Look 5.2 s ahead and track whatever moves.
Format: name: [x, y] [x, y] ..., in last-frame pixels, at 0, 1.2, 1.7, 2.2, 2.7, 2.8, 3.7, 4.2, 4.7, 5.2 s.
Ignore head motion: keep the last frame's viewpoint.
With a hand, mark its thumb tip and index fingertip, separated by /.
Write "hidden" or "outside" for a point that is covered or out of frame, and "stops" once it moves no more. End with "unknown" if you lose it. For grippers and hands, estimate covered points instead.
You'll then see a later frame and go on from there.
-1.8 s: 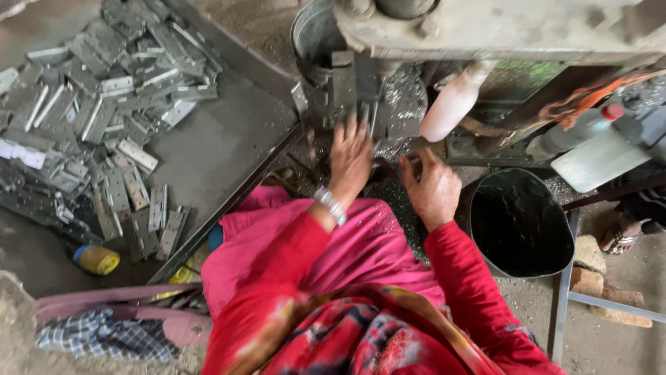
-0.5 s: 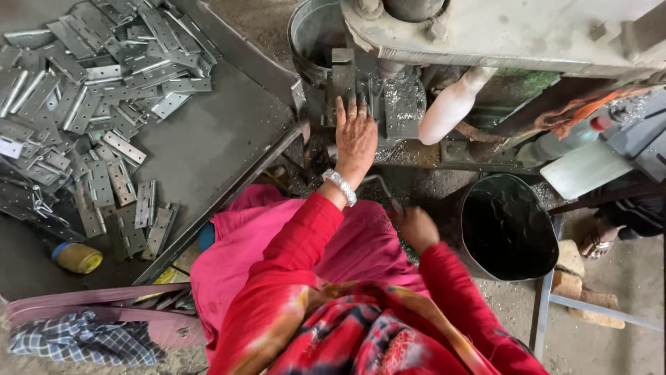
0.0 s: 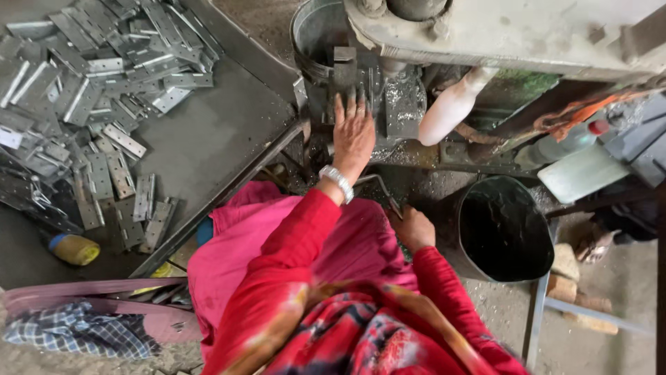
bent metal lever handle: [388, 196] [408, 185] [409, 186] [399, 183] [393, 178] [391, 178] [399, 186] [396, 180] [395, 182] [390, 175]
steel hinge: hidden hidden hidden [197, 138] [372, 118] [372, 115] [370, 106] [368, 97] [366, 94] [363, 92]
left hand: [373, 117]/[369, 96] [184, 198]/[165, 208] [131, 179]/[120, 180] [219, 151]/[218, 143] [376, 140]/[368, 128] [379, 143]/[368, 135] [377, 132]/[370, 120] [371, 123]/[367, 113] [373, 114]/[371, 101] [371, 116]/[367, 104]
right hand: [390, 211]/[401, 216] [405, 192]/[424, 189] [407, 195]/[426, 189] [397, 193]/[415, 194] [395, 198]/[411, 194] [393, 196]/[411, 192] [400, 198]/[418, 200] [400, 197]/[417, 198] [405, 191]/[418, 194] [399, 193]/[415, 194]

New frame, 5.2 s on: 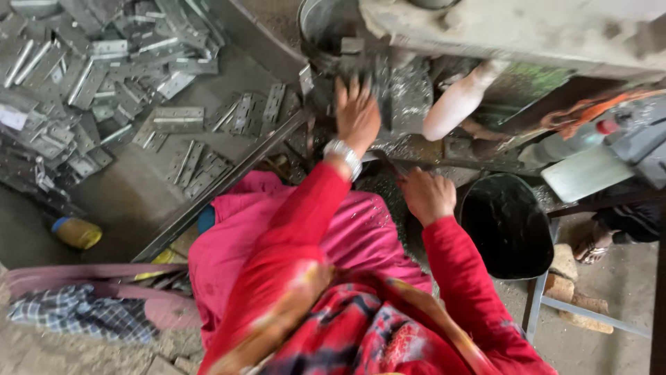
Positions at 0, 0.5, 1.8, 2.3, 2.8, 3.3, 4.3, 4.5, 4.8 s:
bent metal lever handle: [393, 167] [398, 163] [396, 180] [396, 178] [395, 178] [390, 168] hidden hidden hidden
steel hinge: [369, 79] [377, 87] [374, 96] [373, 85] [371, 71] hidden hidden hidden hidden
steel hinge: [273, 104] [273, 104] [273, 104] [273, 104] [273, 104] [273, 104] [383, 126] [400, 135] [403, 147]
left hand: [377, 105]/[373, 93] [395, 114]/[399, 98] [381, 121]/[375, 101] [374, 109]/[372, 92] [378, 103]/[373, 86] [333, 121]/[329, 111] [386, 131]/[386, 121] [399, 141]/[396, 131] [390, 142]/[395, 132]
right hand: [402, 185]/[417, 186] [400, 170]/[415, 172] [400, 196]/[417, 204] [400, 199]/[416, 207] [397, 195]/[417, 203] [401, 177]/[424, 164] [393, 162]/[409, 131] [395, 157]/[409, 128] [410, 151]/[409, 137]

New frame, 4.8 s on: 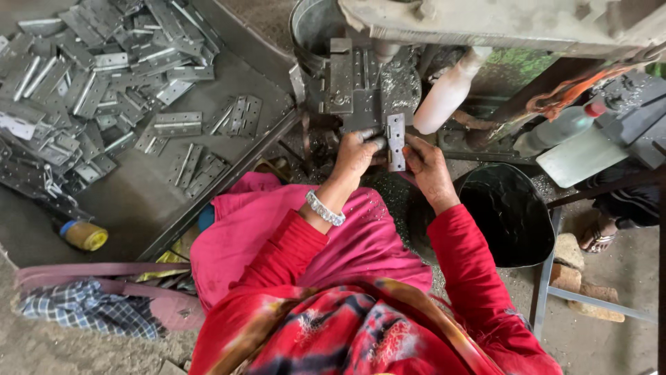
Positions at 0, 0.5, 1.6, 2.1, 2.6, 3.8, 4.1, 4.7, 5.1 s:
bent metal lever handle: hidden hidden [389, 159] [390, 169] [387, 168] [386, 180] [391, 167] stops
steel hinge: [395, 143] [400, 139] [364, 92] [361, 86] [361, 84] [362, 71] [369, 100] [373, 94] [366, 91]
left hand: [383, 139]/[388, 129] [397, 140]/[399, 133] [369, 119]/[366, 116] [376, 119]/[370, 114] [366, 115]/[363, 109] [367, 96]/[365, 87] [368, 136]/[364, 118] [374, 120]/[371, 114] [378, 114]/[370, 104]
right hand: [402, 147]/[401, 133] [401, 149]/[401, 137] [398, 162]/[412, 154] [402, 177]/[419, 192] [398, 173]/[412, 189] [390, 194]/[404, 205] [405, 162]/[426, 139] [412, 149]/[426, 143] [408, 152]/[421, 153]

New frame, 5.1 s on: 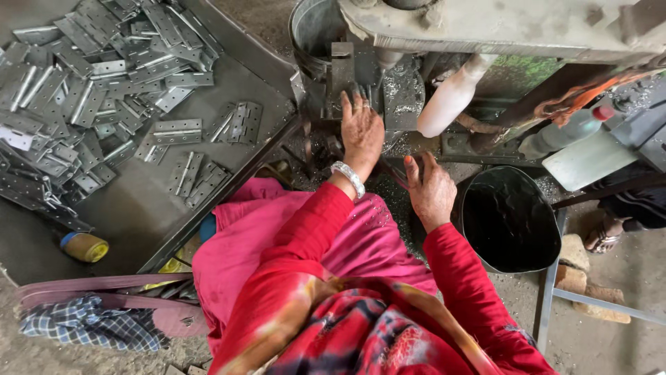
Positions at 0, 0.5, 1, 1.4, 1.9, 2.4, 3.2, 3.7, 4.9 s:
steel hinge: [238, 122] [238, 122] [238, 122] [238, 122] [238, 122] [238, 122] [244, 119] [263, 118] [375, 112]
left hand: [376, 119]/[368, 110] [368, 125]/[367, 110] [365, 110]/[363, 105] [369, 119]/[363, 103] [364, 114]/[360, 103] [356, 124]/[359, 106] [255, 131]/[231, 118] [264, 122]/[250, 99] [382, 136]/[382, 111]
right hand: [408, 158]/[421, 158] [398, 186]/[414, 204] [400, 186]/[416, 204] [396, 184]/[409, 197] [393, 184]/[407, 199] [392, 195]/[410, 188] [394, 179]/[412, 179] [393, 182]/[411, 181] [387, 194]/[405, 180]

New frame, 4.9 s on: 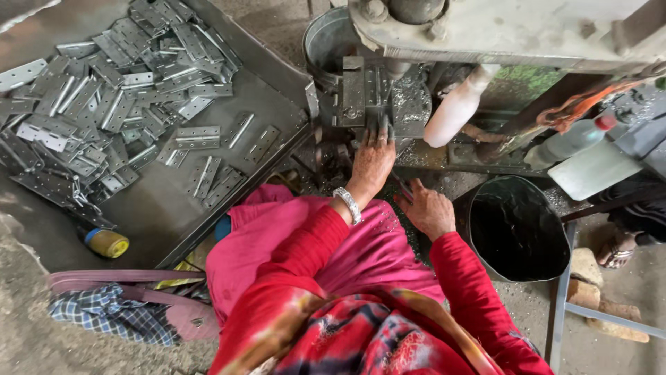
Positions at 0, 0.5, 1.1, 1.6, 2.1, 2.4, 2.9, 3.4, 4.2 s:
steel hinge: [383, 117] [370, 102] [368, 94] [362, 101] [368, 91] [365, 80] [368, 141] [370, 116] [371, 108]
left hand: [391, 141]/[390, 117] [378, 124]/[370, 108] [381, 123]/[372, 107] [371, 135]/[370, 119] [372, 121]/[370, 112] [373, 109]/[370, 102] [362, 162]/[368, 152] [373, 143]/[372, 136] [377, 127]/[368, 111]
right hand: [396, 197]/[414, 184] [401, 200]/[418, 198] [397, 200]/[415, 211] [398, 203]/[411, 217] [400, 194]/[411, 211] [399, 196]/[407, 209] [414, 164]/[434, 156] [420, 162]/[428, 162] [409, 181]/[416, 184]

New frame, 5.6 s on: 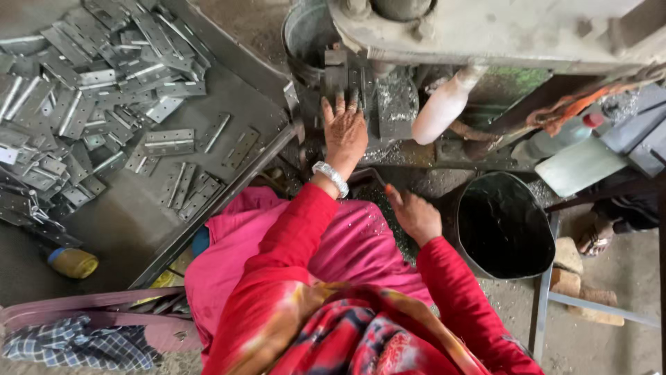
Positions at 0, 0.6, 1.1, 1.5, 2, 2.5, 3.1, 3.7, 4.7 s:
bent metal lever handle: [379, 181] [389, 177] [387, 166] [393, 165] hidden hidden hidden hidden [409, 157]
steel hinge: [240, 149] [240, 149] [247, 129] [257, 125] [407, 138] [415, 145] [409, 149] [397, 148] [354, 160]
left hand: [363, 116]/[357, 108] [336, 124]/[336, 111] [249, 136]/[246, 134] [250, 129]/[245, 125] [403, 150]/[402, 136] [395, 147]/[396, 141] [397, 156]/[390, 144] [397, 155]/[400, 155] [356, 164]/[358, 157]
right hand: [392, 189]/[403, 198] [389, 193]/[408, 189] [396, 173]/[415, 172] [393, 178]/[410, 172] [393, 171]/[414, 136] [408, 166]/[407, 144] [404, 170]/[410, 141] [392, 179]/[405, 136] [354, 178]/[362, 146]

